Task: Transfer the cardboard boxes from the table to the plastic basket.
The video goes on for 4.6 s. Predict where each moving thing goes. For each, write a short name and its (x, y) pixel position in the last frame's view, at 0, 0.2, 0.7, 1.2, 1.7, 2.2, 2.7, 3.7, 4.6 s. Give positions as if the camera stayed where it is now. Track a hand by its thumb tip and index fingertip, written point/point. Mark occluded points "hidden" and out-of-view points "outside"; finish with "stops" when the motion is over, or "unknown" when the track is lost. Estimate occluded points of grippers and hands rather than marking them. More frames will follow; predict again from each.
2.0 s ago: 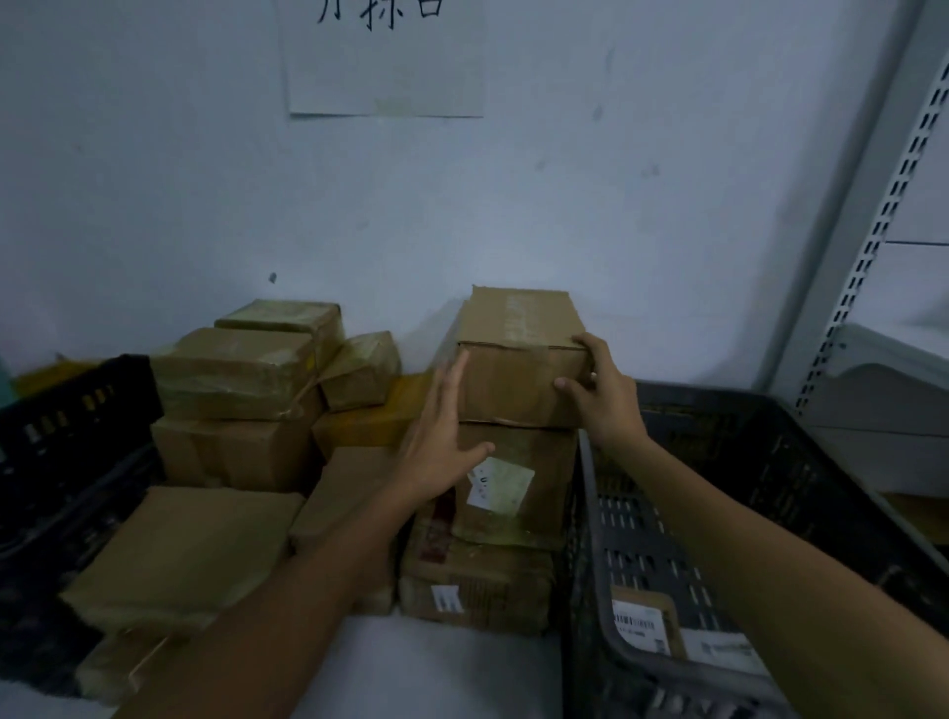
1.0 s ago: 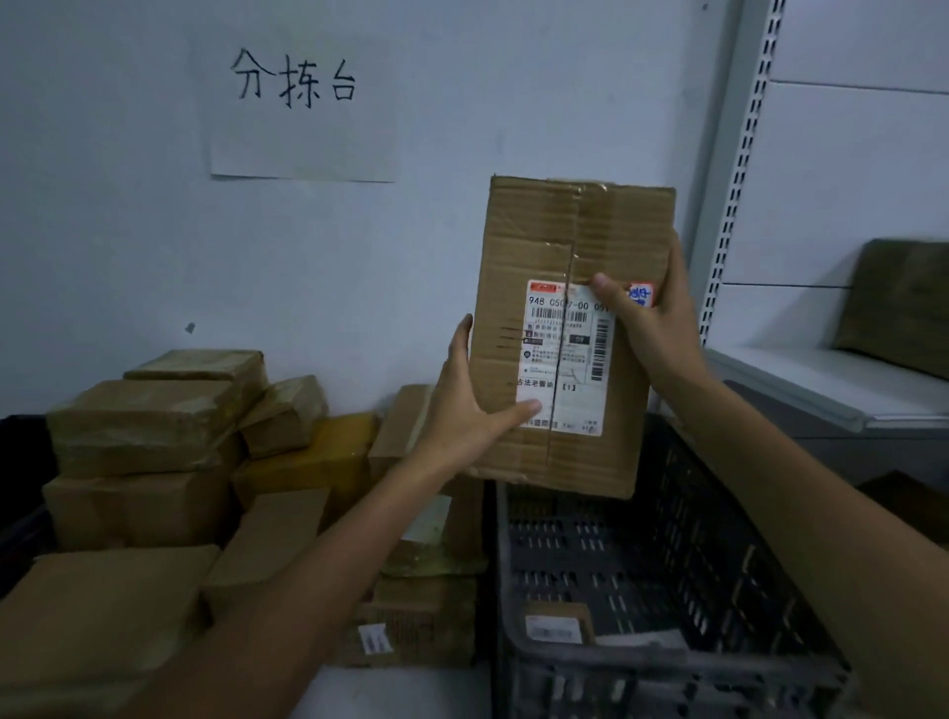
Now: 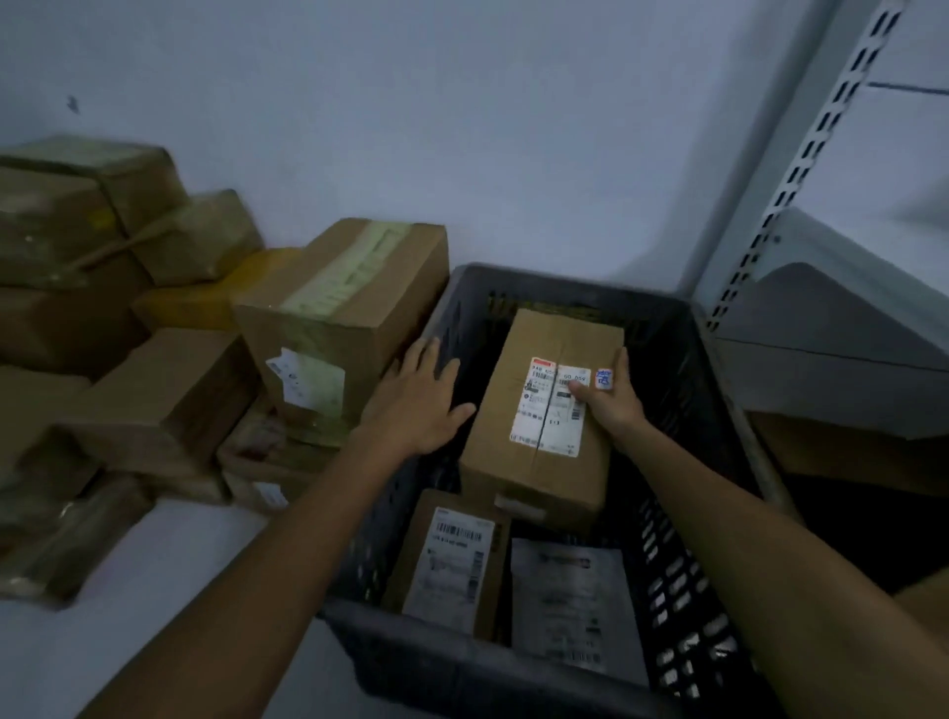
brown box with red-and-white shipping label: (543, 418) (524, 409) (519, 420) (500, 425) stops
large box with yellow tape stripe: (344, 322) (344, 322) (344, 322) (344, 322) (344, 322) (344, 322) (343, 288) (367, 98) (655, 358)
left hand: (471, 395)/(455, 347) (476, 381)/(445, 343) (505, 410)/(460, 339) (505, 410)/(462, 340) (499, 403)/(498, 359) (299, 348)/(224, 279) (244, 311)/(234, 250) (284, 150)/outside (610, 362)/(584, 318)
right hand: (568, 382)/(624, 347) (542, 375)/(584, 339) (539, 397)/(574, 365) (517, 402)/(535, 379) (495, 372)/(519, 341) (328, 329)/(382, 257) (368, 233)/(392, 206) outside (689, 257)/(724, 216)

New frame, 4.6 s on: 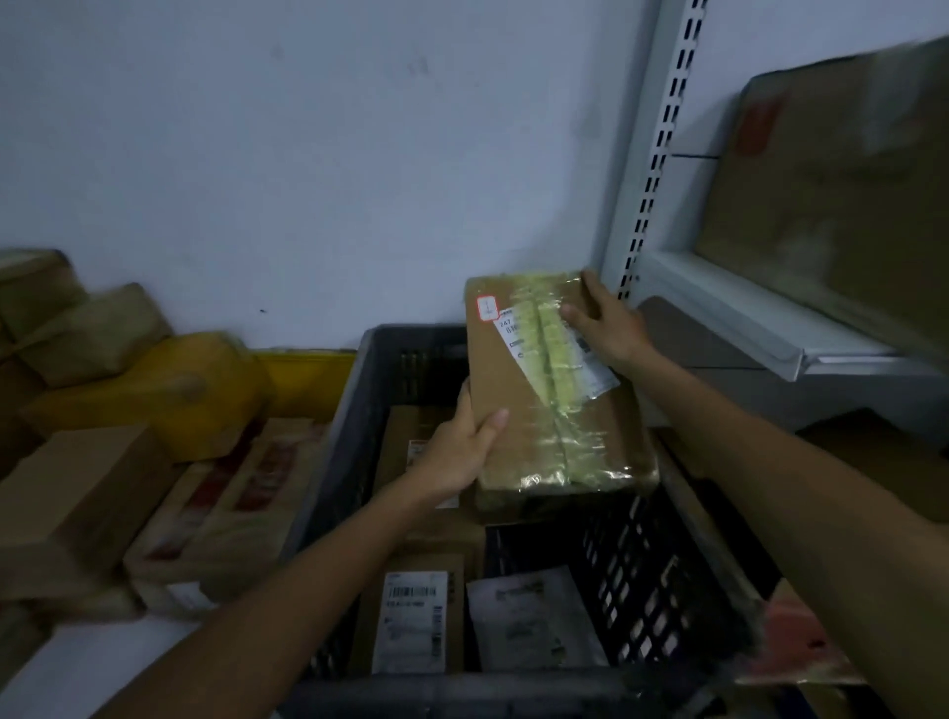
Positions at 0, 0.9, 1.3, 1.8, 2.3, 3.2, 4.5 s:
large box with yellow tape stripe: (555, 393) (546, 402) (560, 414) (566, 419) (564, 422) (575, 436) (544, 478)
left hand: (505, 403)/(482, 366) (489, 368)/(488, 362) (470, 451)/(474, 451) (492, 556)/(472, 480) (484, 555)/(480, 501) (479, 416)/(504, 423) (505, 418)/(494, 401)
right hand: (562, 303)/(587, 265) (529, 307)/(560, 289) (535, 322)/(569, 307) (534, 324)/(566, 308) (529, 325)/(563, 307) (542, 326)/(571, 309) (522, 381)/(546, 363)

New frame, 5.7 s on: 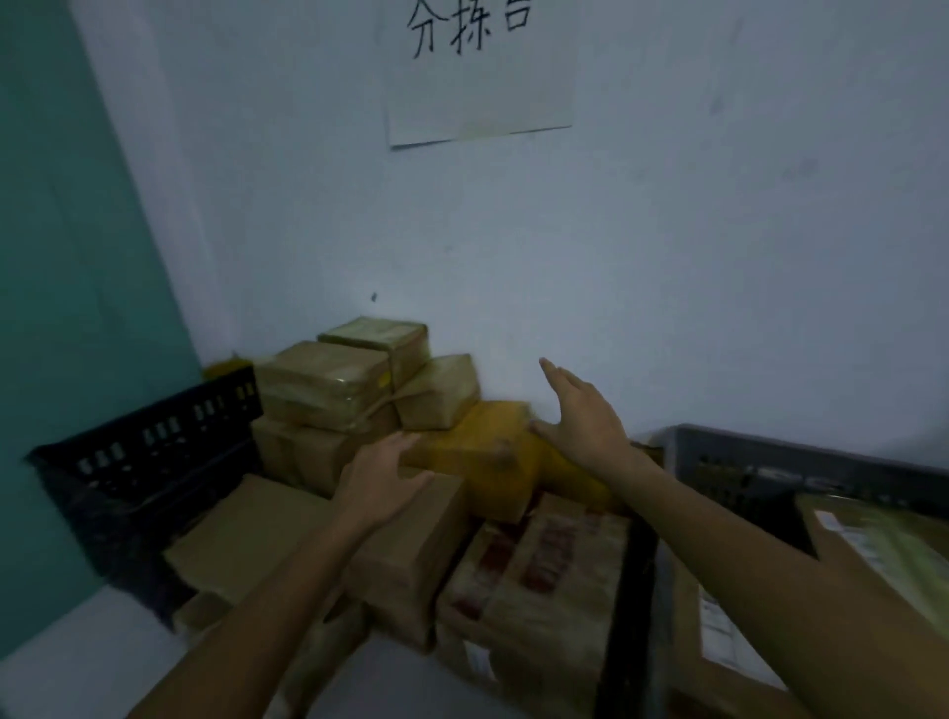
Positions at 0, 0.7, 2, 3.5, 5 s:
small narrow brown box with white label: (409, 537) (413, 536) (736, 408) (723, 531) (723, 531)
wide worn box with torn blue-and-white label: (252, 541) (252, 541) (252, 541) (252, 541) (280, 543)
left hand: (436, 470)/(420, 430) (372, 573)/(370, 506) (732, 465)/(689, 399) (476, 523)/(460, 480) (160, 611)/(148, 532)
right hand: (523, 419)/(543, 352) (415, 531)/(434, 495) (777, 400)/(862, 319) (503, 438)/(520, 388) (251, 546)/(321, 517)

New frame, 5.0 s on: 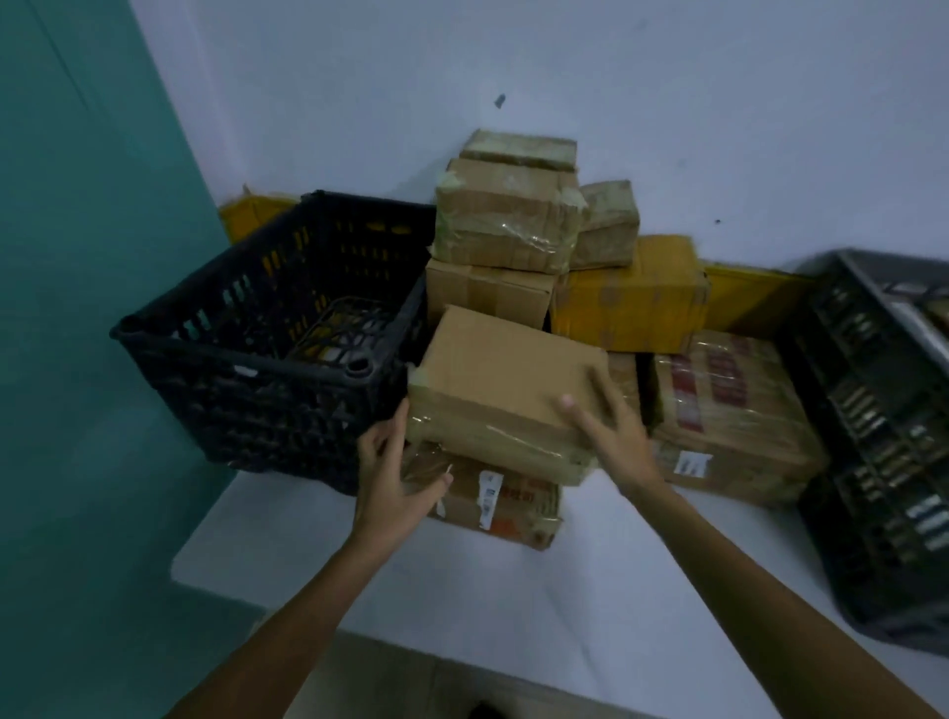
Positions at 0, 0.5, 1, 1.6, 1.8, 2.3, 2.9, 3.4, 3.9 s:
wide worn box with torn blue-and-white label: (507, 393) (614, 338) (838, 366) outside outside outside outside outside outside
left hand: (449, 470)/(403, 396) (522, 335)/(493, 296) (767, 367)/(706, 281) outside outside outside outside outside outside
right hand: (564, 393)/(595, 358) (713, 347)/(739, 300) outside outside outside outside outside outside outside

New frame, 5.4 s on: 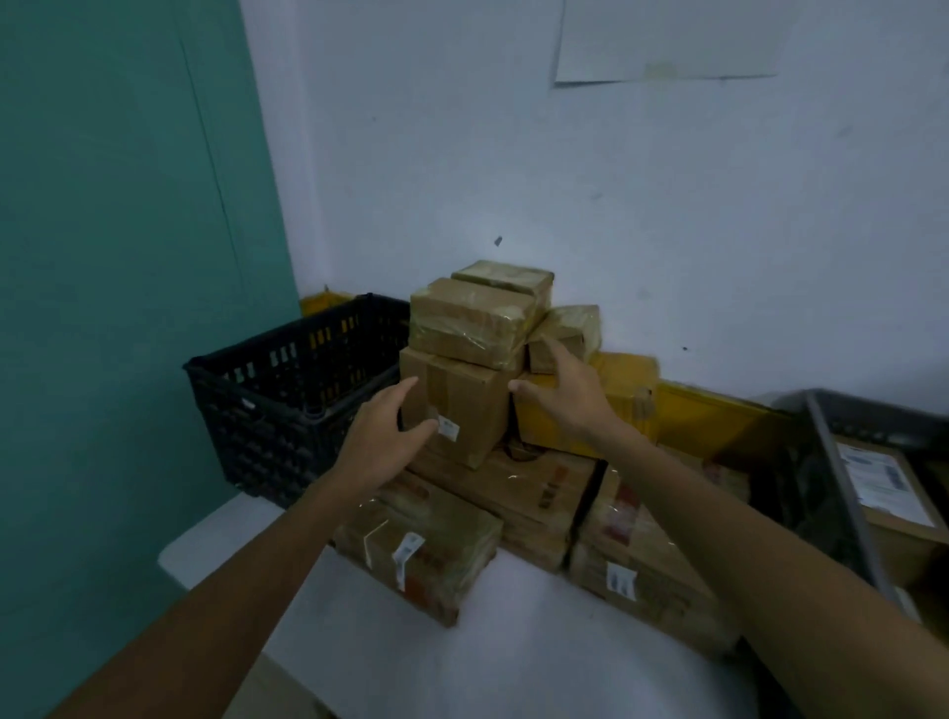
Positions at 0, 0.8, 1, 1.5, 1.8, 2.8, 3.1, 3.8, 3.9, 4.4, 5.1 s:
clear-taped brown box with large barcode label: (473, 322) (478, 330) (495, 299) (539, 286) (651, 343) outside outside outside outside outside outside
left hand: (436, 413)/(415, 367) (432, 347)/(415, 308) (435, 324)/(417, 272) (469, 279)/(474, 259) (574, 332)/(583, 281) outside outside outside outside outside outside
right hand: (509, 378)/(543, 329) (475, 323)/(501, 293) (491, 270)/(526, 263) (511, 269)/(533, 265) (647, 326)/(701, 335) unknown

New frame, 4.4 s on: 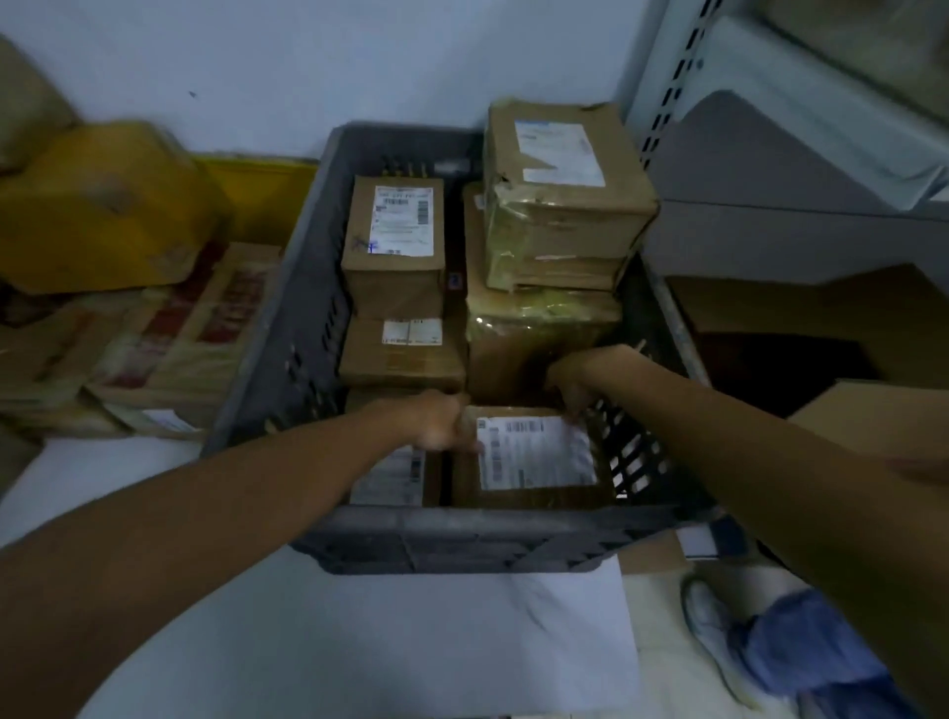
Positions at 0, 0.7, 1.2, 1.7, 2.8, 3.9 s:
clear-taped brown box with large barcode label: (531, 457) (508, 464) (508, 464) hidden hidden hidden
left hand: (486, 447)/(470, 423) (464, 417)/(476, 361) outside outside outside outside
right hand: (566, 423)/(559, 412) (532, 420)/(516, 414) outside outside outside outside

